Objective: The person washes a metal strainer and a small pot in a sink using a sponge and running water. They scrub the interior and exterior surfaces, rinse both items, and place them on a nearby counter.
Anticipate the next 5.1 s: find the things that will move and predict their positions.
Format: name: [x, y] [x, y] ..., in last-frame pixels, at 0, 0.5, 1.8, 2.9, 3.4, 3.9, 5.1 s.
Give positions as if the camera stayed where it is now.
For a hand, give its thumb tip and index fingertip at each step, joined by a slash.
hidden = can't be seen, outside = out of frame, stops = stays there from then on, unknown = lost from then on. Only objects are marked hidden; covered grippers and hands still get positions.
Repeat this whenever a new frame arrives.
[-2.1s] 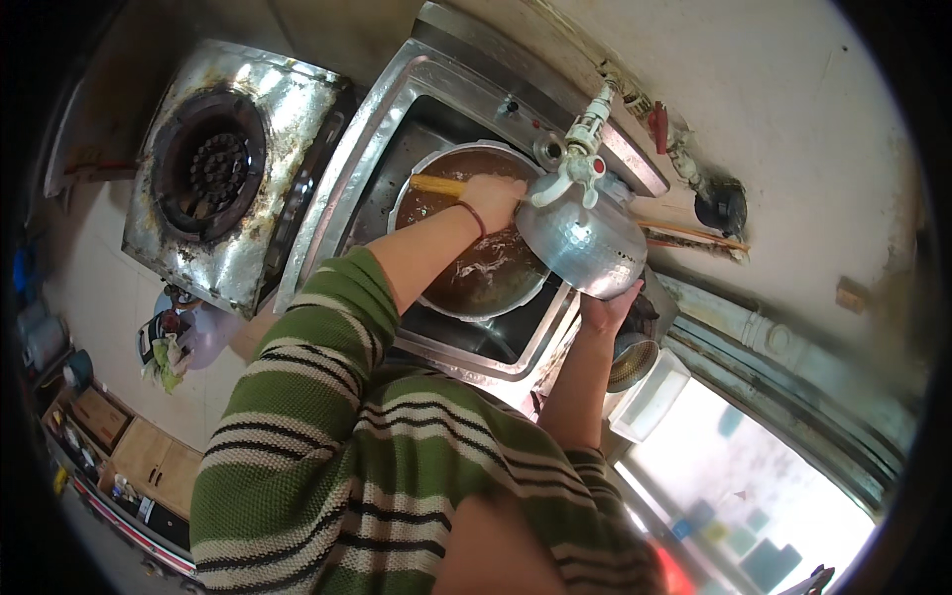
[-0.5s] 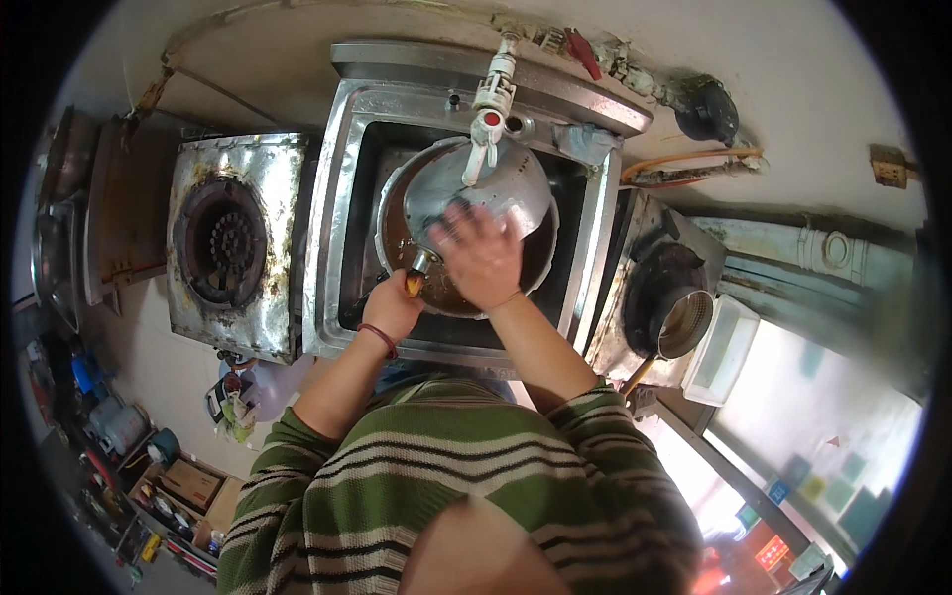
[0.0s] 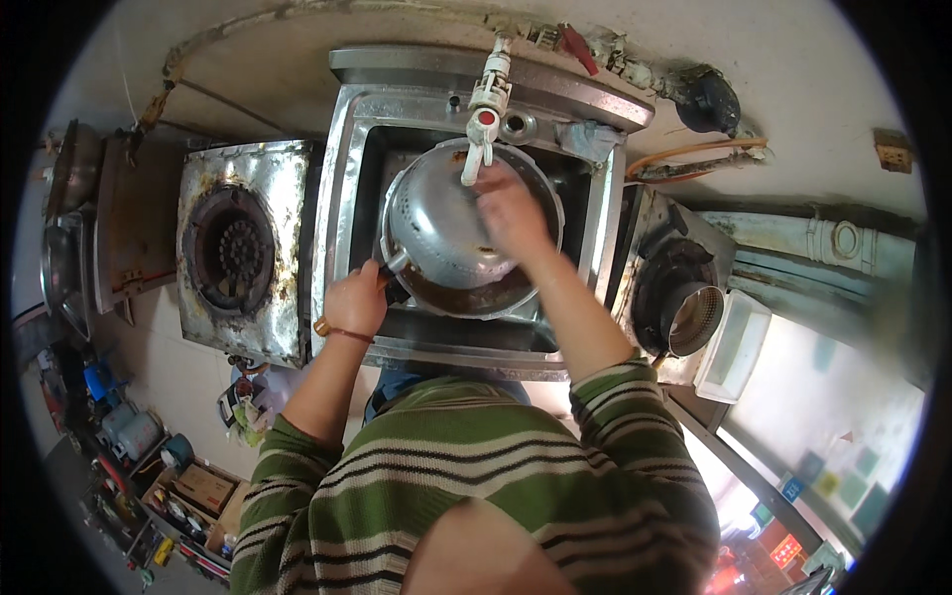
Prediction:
smooth metal saucepan with wooden handle: [457, 220] [478, 261] [457, 214] [462, 219] [448, 214] [460, 218] [425, 215]
dark steel wool scrubber: hidden hidden [475, 203] [480, 185] [454, 178] [390, 211] [540, 125]
left hand: [377, 281]/[370, 281] [388, 268]/[386, 269] [435, 333]/[421, 324] [425, 338]/[413, 328] [415, 335]/[403, 325] [418, 334]/[408, 324] [348, 303]/[338, 290]
right hand: [482, 198]/[471, 177] [448, 245]/[434, 237] [472, 239]/[468, 218] [484, 200]/[492, 186] [473, 174]/[474, 179] [398, 232]/[402, 213] [545, 115]/[549, 99]

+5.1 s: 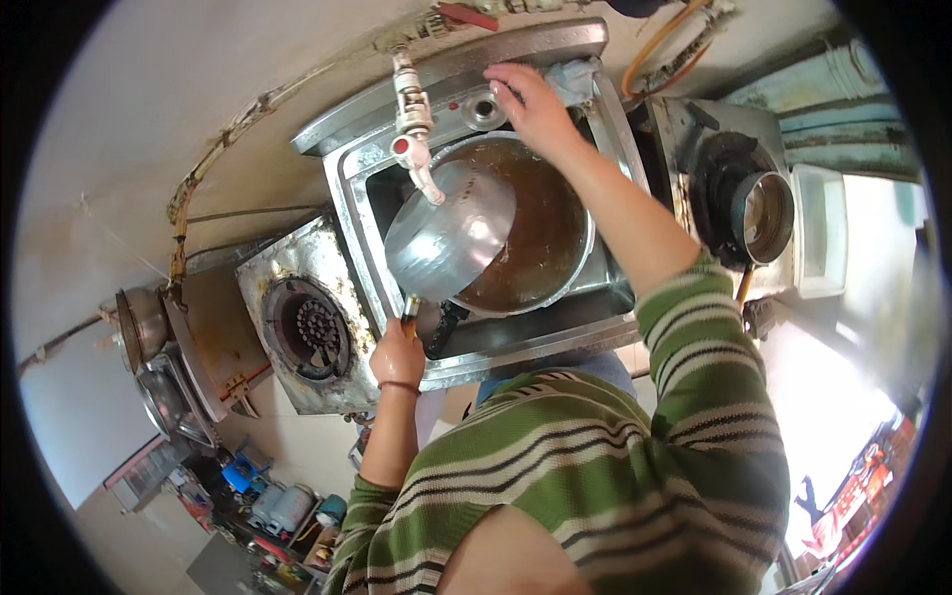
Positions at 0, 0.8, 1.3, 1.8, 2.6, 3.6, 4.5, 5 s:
smooth metal saucepan with wooden handle: [449, 232] [459, 203] [427, 248] [413, 267] [380, 362] [457, 571] outside outside
dimpled strainer-like pan with wooden handle: [763, 217] [763, 217] [763, 217] [755, 203] [650, 162] [331, 485] [347, 587] [327, 587]
left hand: [413, 339]/[399, 331] [416, 257]/[411, 251] [387, 344]/[381, 346] [443, 378]/[430, 377] [466, 441]/[453, 437] [474, 555]/[480, 560] [465, 584]/[469, 586] outside
right hand: [492, 91]/[489, 73] [449, 203]/[449, 152] [499, 224]/[502, 175] [719, 286]/[731, 286] [706, 289]/[716, 272] [414, 493]/[414, 488] [351, 576]/[352, 573] [332, 577]/[332, 576]

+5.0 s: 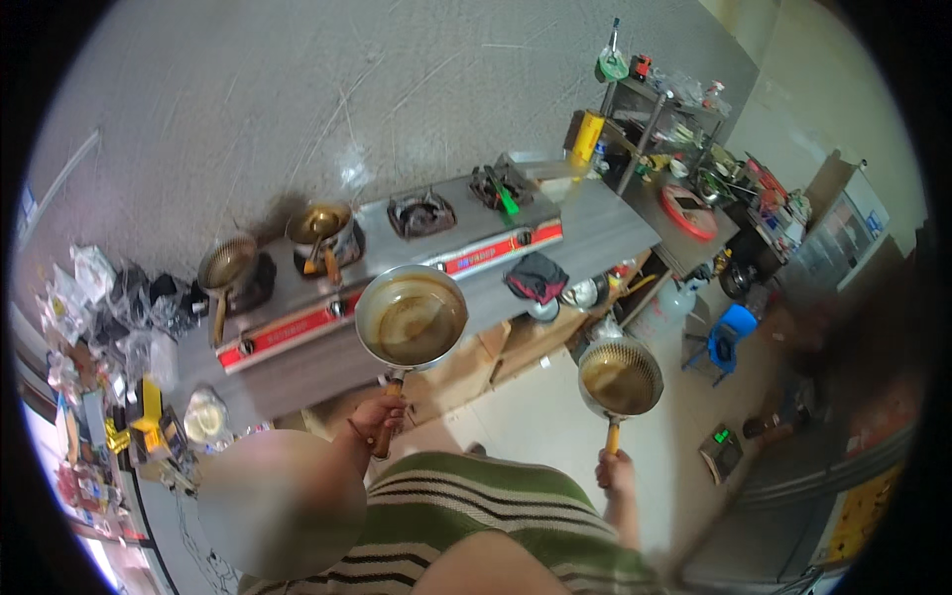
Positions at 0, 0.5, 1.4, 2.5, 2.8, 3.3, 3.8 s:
smooth metal saucepan with wooden handle: [411, 317] [409, 183] [424, 180] stops
dimpled strainer-like pan with wooden handle: [620, 376] [609, 224] [587, 187] [491, 175] stops
knife with green handle: [500, 189] [500, 189] [497, 186] [480, 304] [469, 313] stops
left hand: [401, 393]/[391, 399] [421, 230]/[412, 235] [513, 223]/[489, 224] [465, 359]/[455, 354] [445, 362]/[438, 355] [430, 356]/[420, 343] [444, 348]/[441, 343]
right hand: [604, 453]/[603, 455] [619, 310]/[619, 311] [622, 250]/[620, 251] [525, 208]/[526, 212] [520, 207]/[523, 212] [524, 212]/[524, 219] [572, 313]/[576, 317]

